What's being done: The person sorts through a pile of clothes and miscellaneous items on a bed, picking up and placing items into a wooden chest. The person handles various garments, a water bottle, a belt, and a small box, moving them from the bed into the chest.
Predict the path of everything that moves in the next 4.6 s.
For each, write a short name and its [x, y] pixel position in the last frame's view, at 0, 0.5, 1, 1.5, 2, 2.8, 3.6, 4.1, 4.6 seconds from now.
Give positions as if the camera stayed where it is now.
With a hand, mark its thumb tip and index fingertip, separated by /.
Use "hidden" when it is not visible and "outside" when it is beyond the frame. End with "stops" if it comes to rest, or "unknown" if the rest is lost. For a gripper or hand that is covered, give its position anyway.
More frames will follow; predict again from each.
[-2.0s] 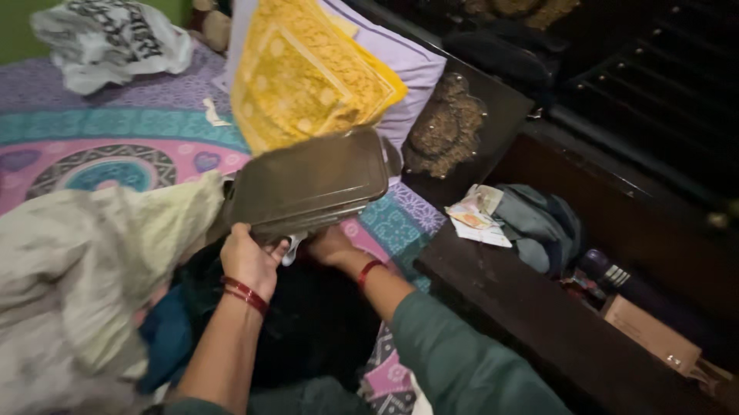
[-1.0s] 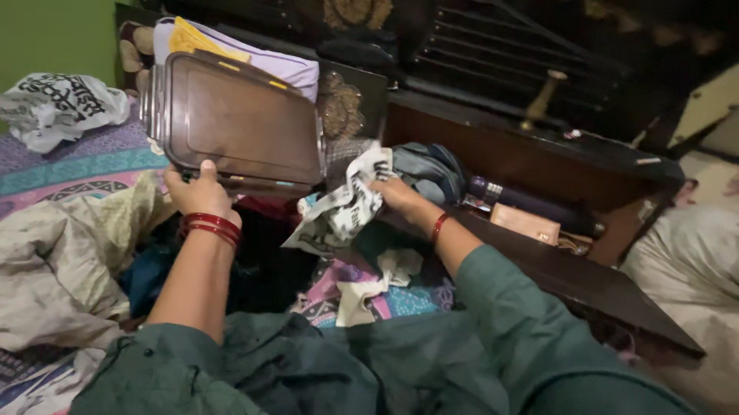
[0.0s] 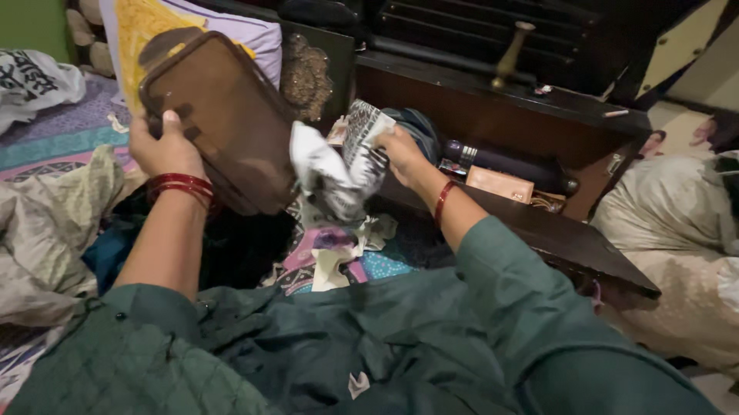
brown plastic lidded box: [219, 121] [229, 121] [166, 232] stops
white Naari Fashion printed bag: [343, 167] [358, 186] [324, 182] [292, 181] [326, 133] [309, 153] [281, 149] [330, 139] [303, 170]
left hand: [168, 113]/[155, 100] [160, 110]/[149, 103] [297, 132]/[282, 84] [264, 93]/[250, 82] [286, 115]/[216, 69] [214, 96]/[223, 83] [206, 81]/[208, 68] [298, 133]/[274, 64] [290, 120]/[292, 106]
right hand: [375, 141]/[374, 134] [356, 119]/[350, 123] [301, 107]/[294, 102] [337, 143]/[333, 111] outside [411, 38]/[410, 14] [363, 136]/[353, 121] [372, 110]/[359, 102] [301, 130]/[325, 28]

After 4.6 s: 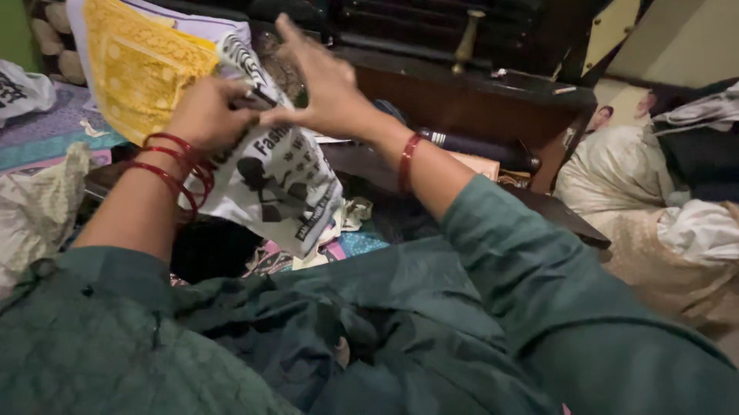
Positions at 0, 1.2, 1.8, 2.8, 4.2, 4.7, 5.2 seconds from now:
white Naari Fashion printed bag: [275, 161] [202, 143] [126, 257] [215, 227] stops
cream white cloth: [356, 213] [356, 213] hidden [334, 257] [265, 166] [245, 173] [273, 182]
left hand: [259, 117]/[261, 103] [170, 163]/[174, 131] [165, 298]/[133, 256] [247, 212]/[254, 175] [248, 170]/[245, 169] [193, 159]/[196, 163] [205, 167]/[206, 173]
right hand: [271, 125]/[289, 25] [217, 152]/[205, 123] [199, 239]/[193, 212] [320, 239]/[311, 223] [267, 160]/[272, 158] [298, 189]/[298, 176] [297, 144]/[295, 134]

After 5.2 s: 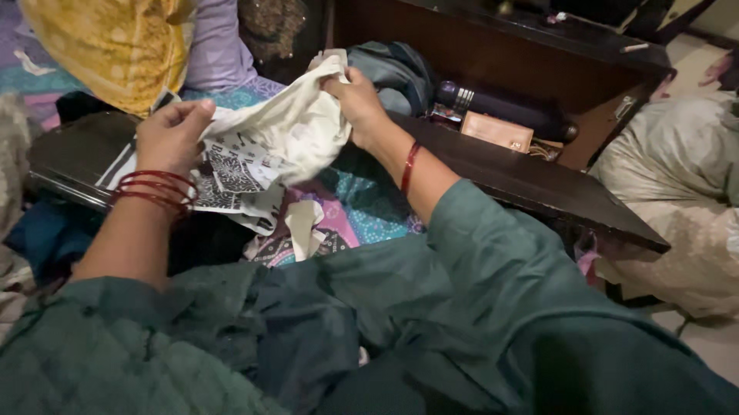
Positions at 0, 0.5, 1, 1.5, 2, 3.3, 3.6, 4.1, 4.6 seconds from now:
cream white cloth: [289, 129] [254, 150] [217, 173] stops
bunch of papers and banknotes: [329, 60] [329, 60] [329, 60] [305, 67] [242, 84] [183, 159] [183, 159] [183, 159] [154, 157]
left hand: [208, 104]/[209, 110] [218, 127]/[212, 115] [221, 167]/[190, 137] [238, 183]/[216, 156] [246, 174]/[223, 147] [260, 186]/[231, 160] [259, 187]/[228, 163] [241, 165]/[231, 148] [173, 177]/[161, 168]
right hand: [319, 81]/[316, 68] [292, 81]/[299, 61] [288, 106]/[300, 87] [301, 93]/[295, 81] [264, 106]/[254, 97] [349, 103]/[361, 101] [330, 115]/[340, 114] [328, 102]/[333, 77] [150, 165]/[144, 151]

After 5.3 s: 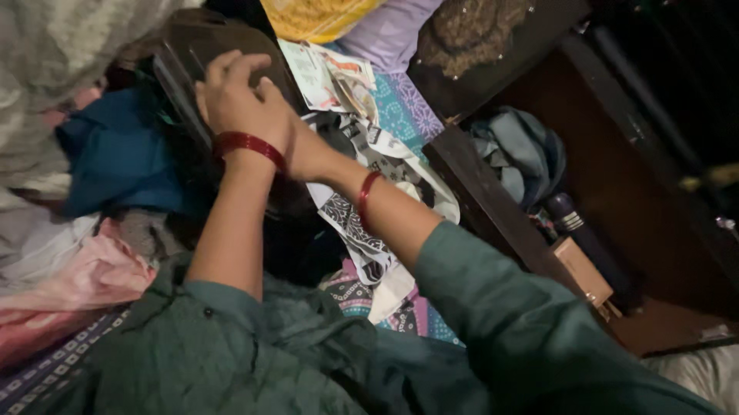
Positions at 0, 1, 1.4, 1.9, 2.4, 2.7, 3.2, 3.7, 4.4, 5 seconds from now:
brown plastic lidded box: [214, 75] [396, 67] [392, 97] stops
dark green velvet garment: [294, 242] [272, 154] [287, 161] [296, 159] [327, 134] [329, 149] [306, 174] [323, 160] [327, 31] hidden
long teal blue cloth: [127, 156] [127, 156] [127, 156] [127, 156] [127, 156] [127, 156] [127, 156] [127, 156] [194, 194] hidden
left hand: [270, 84]/[268, 67] [283, 114]/[276, 93] [293, 118]/[284, 96] [312, 110]/[280, 66] [319, 116]/[296, 92] [301, 120]/[297, 101] [285, 149]/[288, 133] [268, 90]/[262, 72] outside unknown
right hand: [249, 151]/[254, 94] [448, 7]/outside [306, 156]/[305, 105] [344, 119]/[352, 100] [404, 43]/[427, 30] [377, 72]/[384, 50] [267, 126]/[280, 81] [314, 140]/[325, 81] outside unknown

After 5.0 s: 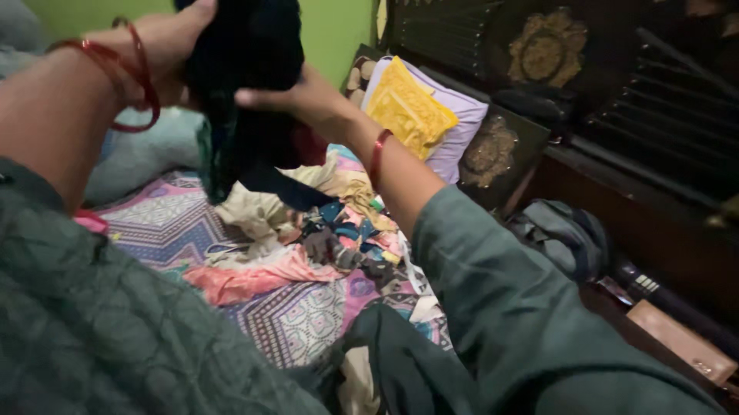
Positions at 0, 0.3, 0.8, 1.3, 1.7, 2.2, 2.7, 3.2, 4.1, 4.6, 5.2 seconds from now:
dark green velvet garment: [245, 92] [194, 90] [166, 113] [39, 106] outside outside outside outside stops
maroon cloth: [306, 144] [263, 143] [208, 143] [74, 99] [38, 151] [10, 175] outside outside stops
long teal blue cloth: [289, 190] [264, 196] [242, 187] [152, 159] [86, 199] [184, 195] [75, 240] [75, 240] [130, 253] [160, 228] [152, 234]
yellow tote bag with red handles: hidden [53, 273] [53, 273] outside outside outside outside outside outside stops
brown cloth with gold trim: [323, 248] [323, 248] [323, 248] [323, 248] [323, 248] [323, 248] [323, 248] [323, 248] [323, 248] [323, 248] [336, 264]
left hand: [216, 5]/[236, 38] [127, 24]/[164, 32] outside outside [60, 285]/[26, 256] outside outside outside [238, 224]/[234, 220] [258, 192]/[243, 166] [171, 172]/[150, 156]
right hand: [250, 98]/[251, 58] [224, 79]/[231, 58] [196, 51]/[200, 45] [101, 22]/[98, 31] [61, 53]/[54, 62] outside outside [74, 183]/[63, 178] [327, 231]/[323, 213] [293, 177]/[283, 160] [351, 276]/[347, 258]

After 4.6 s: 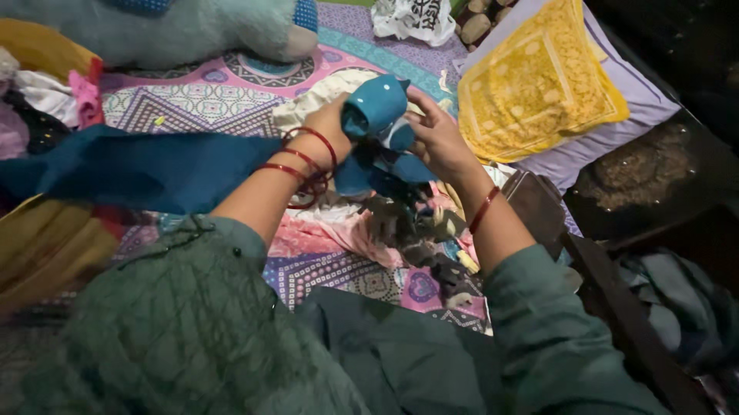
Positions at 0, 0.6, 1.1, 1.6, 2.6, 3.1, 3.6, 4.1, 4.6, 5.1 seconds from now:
long teal blue cloth: [248, 159] [242, 155] [266, 193] [290, 191] [282, 209] stops
brown cloth with gold trim: [398, 225] [411, 234] [417, 219] [400, 226] [400, 226] [389, 218] [385, 224] hidden hidden hidden
small grey cloth scrap: [453, 277] [453, 277] [453, 277] [453, 277] [427, 255] [429, 178] [465, 219] [434, 231] [428, 229] [438, 223]
small pink and yellow cloth scrap: [466, 259] [466, 259] [466, 259] [466, 259] [466, 259] [466, 259] [466, 259] [473, 270] [517, 198] [466, 198]
left hand: [360, 136]/[353, 98] [278, 83]/[261, 58] [348, 163]/[338, 138] [360, 183]/[355, 165] [410, 258]/[421, 258] [413, 248]/[415, 243] [473, 209]/[464, 194] [428, 180]/[415, 167] [417, 198]/[421, 188] [439, 208]/[424, 196]
right hand: [404, 131]/[400, 106] [421, 248]/[423, 225] [442, 192]/[451, 187] [444, 193]/[449, 179] [446, 274]/[434, 255] [482, 204]/[482, 193] [468, 208]/[476, 169] [473, 285]/[475, 264] [524, 194]/[518, 199] [487, 199]/[490, 192]

